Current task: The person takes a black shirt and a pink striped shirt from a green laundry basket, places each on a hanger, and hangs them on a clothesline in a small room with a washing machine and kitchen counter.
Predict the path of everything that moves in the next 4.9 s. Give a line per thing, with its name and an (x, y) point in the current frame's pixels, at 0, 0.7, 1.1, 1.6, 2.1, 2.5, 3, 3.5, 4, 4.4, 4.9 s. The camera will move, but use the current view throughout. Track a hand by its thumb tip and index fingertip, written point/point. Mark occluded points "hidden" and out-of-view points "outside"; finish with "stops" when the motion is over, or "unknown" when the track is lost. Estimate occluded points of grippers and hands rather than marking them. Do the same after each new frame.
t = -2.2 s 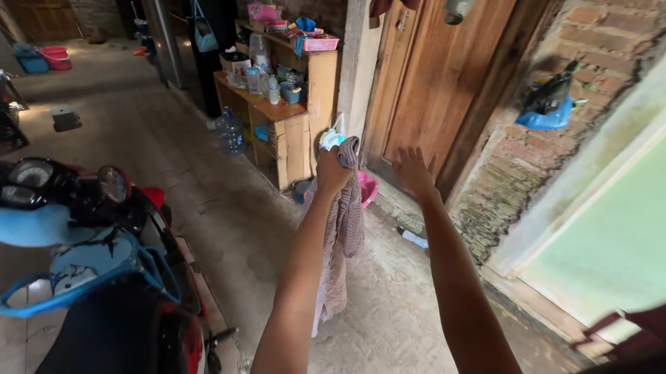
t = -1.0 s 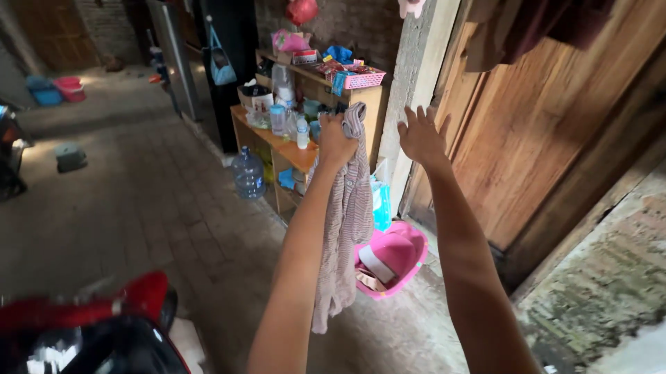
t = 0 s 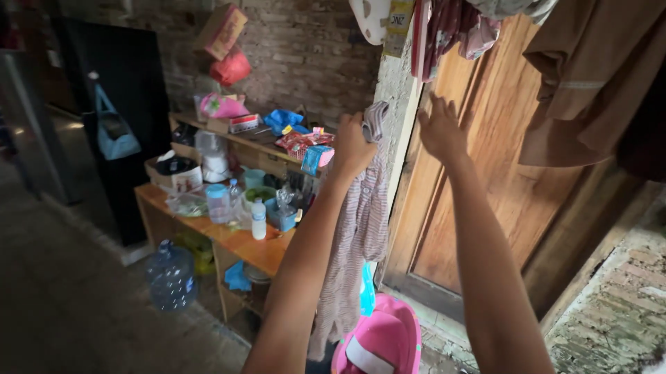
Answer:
pink striped shirt: (355, 226) (356, 167) (363, 144) (372, 133) (367, 132) (373, 142) (390, 184) (437, 276) outside outside outside
black plastic hanger: hidden hidden outside outside outside outside (479, 37) (542, 221) outside outside hidden
left hand: (367, 139)/(364, 120) (384, 77)/(382, 66) (388, 59)/(385, 49) (393, 49)/(394, 39) (392, 50)/(395, 40) (396, 65)/(400, 53) (433, 99)/(435, 89) (496, 209)/(495, 199) (634, 363)/(633, 341) outside outside
right hand: (422, 112)/(435, 94) (450, 43)/(466, 31) (444, 9)/outside outside outside outside (534, 52)/(514, 70) (639, 273)/(625, 286) outside outside unknown

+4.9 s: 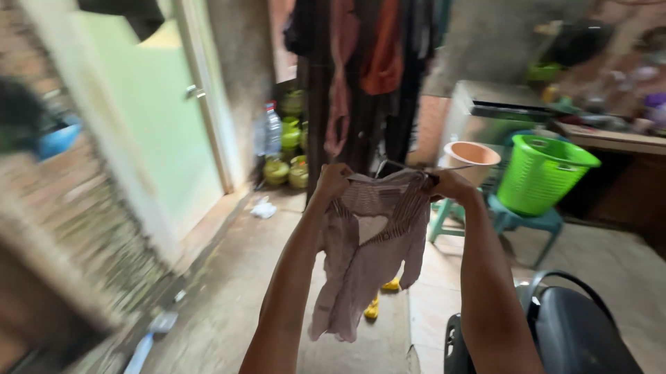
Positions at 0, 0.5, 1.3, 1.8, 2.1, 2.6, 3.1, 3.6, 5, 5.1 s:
pink striped shirt: (364, 249) (424, 236) (455, 170) (473, 108) (459, 117) (466, 113) (442, 131) (439, 136) (451, 105) (449, 107)
black plastic hanger: (398, 166) (480, 147) (511, 116) (523, 37) (497, 74) (483, 61) (488, 74) (480, 73) (456, 64) (456, 66)
left hand: (348, 181)/(350, 175) (410, 156)/(409, 155) (448, 113)/(449, 108) (464, 50)/(468, 35) (448, 85)/(448, 83) (454, 72)/(461, 69) (436, 83)/(433, 85) (430, 90)/(426, 89) (444, 63)/(441, 62) (445, 64)/(443, 63)
right hand: (423, 197)/(421, 187) (480, 179)/(484, 180) (509, 140)/(511, 141) (518, 66)/(524, 71) (502, 90)/(503, 91) (496, 81)/(495, 84) (520, 83)/(519, 92) (512, 78)/(511, 87) (480, 85)/(476, 85) (481, 85)/(477, 86)

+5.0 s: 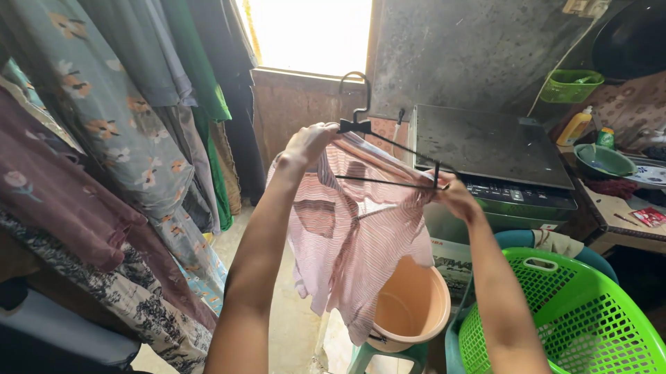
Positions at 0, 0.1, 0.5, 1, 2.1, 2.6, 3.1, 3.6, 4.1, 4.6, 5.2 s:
pink striped shirt: (354, 231) (352, 230) (349, 220) (349, 214) (417, 186) (430, 166) (459, 188) (455, 191) (433, 196) (405, 181) (389, 211)
black plastic hanger: (362, 140) (364, 143) (370, 135) (374, 131) (457, 75) (477, 30) (535, 53) (533, 71) (460, 88) (456, 86) (407, 90)
left hand: (337, 135)/(335, 131) (341, 138)/(340, 132) (342, 127)/(341, 120) (338, 127)/(338, 122) (362, 87)/(366, 77) (382, 73)/(373, 66) (354, 143)/(350, 144) (320, 136)/(336, 139) (393, 113)/(380, 80) (368, 116)/(371, 107) (344, 110)/(344, 105)
right hand: (426, 181)/(420, 175) (432, 177)/(425, 174) (440, 198)/(434, 186) (454, 195)/(444, 191) (507, 113)/(515, 119) (540, 61)/(547, 71) (599, 91)/(599, 103) (586, 112)/(583, 125) (517, 122)/(518, 126) (510, 130)/(510, 125) (472, 122)/(473, 122)

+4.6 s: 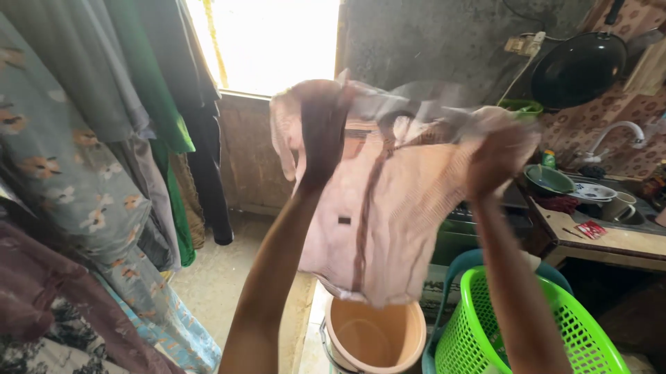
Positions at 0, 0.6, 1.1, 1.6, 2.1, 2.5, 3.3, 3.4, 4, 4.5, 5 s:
pink striped shirt: (375, 197) (360, 227) (354, 214) (356, 217) (372, 193) (393, 212) (377, 211) (378, 211) (388, 222) (369, 222) (367, 219)
black plastic hanger: (418, 108) (374, 111) (362, 137) (344, 116) (411, 97) (442, 91) (417, 112) (416, 112) (411, 116) (396, 122) (382, 112)
left hand: (338, 135)/(340, 126) (313, 129)/(313, 124) (306, 160)/(309, 151) (384, 148)/(385, 128) (339, 106)/(336, 107) (312, 127)/(298, 122) (339, 126)/(330, 120) (333, 129)/(323, 125) (323, 134)/(319, 140) (341, 131)/(334, 133) (327, 122)/(321, 126)
right hand: (467, 149)/(467, 144) (434, 141)/(434, 142) (416, 164)/(413, 160) (402, 141)/(400, 134) (459, 129)/(463, 130) (491, 127)/(499, 143) (456, 140)/(462, 148) (458, 139)/(465, 146) (454, 138)/(459, 144) (446, 151)/(450, 151) (457, 167)/(453, 168)

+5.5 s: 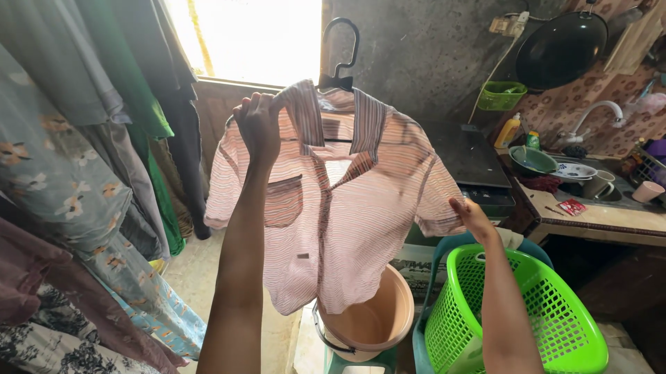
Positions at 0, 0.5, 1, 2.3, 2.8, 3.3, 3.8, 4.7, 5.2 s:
pink striped shirt: (333, 203) (331, 204) (357, 193) (345, 194) (317, 165) (272, 114) (220, 50) outside (158, 14)
black plastic hanger: (336, 85) (348, 100) (348, 75) (324, 62) (268, 28) outside outside outside outside
left hand: (278, 100)/(276, 102) (294, 106)/(290, 110) (352, 189)/(335, 166) (354, 100)/(350, 113) (313, 54)/(310, 63) outside outside outside outside
right hand: (449, 198)/(446, 204) (440, 145)/(438, 137) (417, 112)/(424, 128) (377, 96)/(384, 106) (318, 69)/(318, 69) (259, 2)/(261, 5) outside outside outside

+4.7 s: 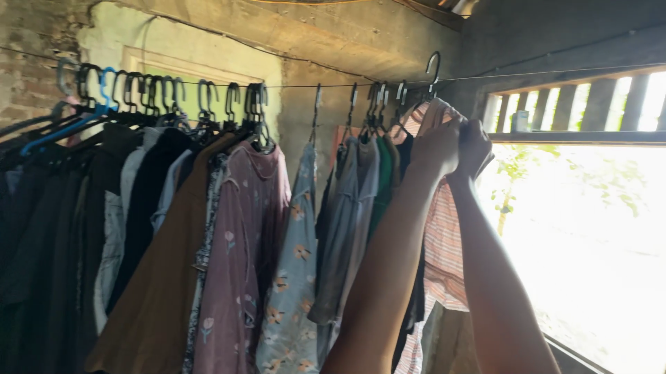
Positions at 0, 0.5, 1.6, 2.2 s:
pink striped shirt: (439, 239) (438, 269) (439, 334) (439, 334)
black plastic hanger: (430, 96) (420, 121) hidden hidden
left hand: (450, 143)/(458, 122) (428, 160)/(430, 150) outside/(280, 354) outside
right hand: (459, 126)/(462, 133) (429, 149)/(448, 144) outside/(367, 354) outside

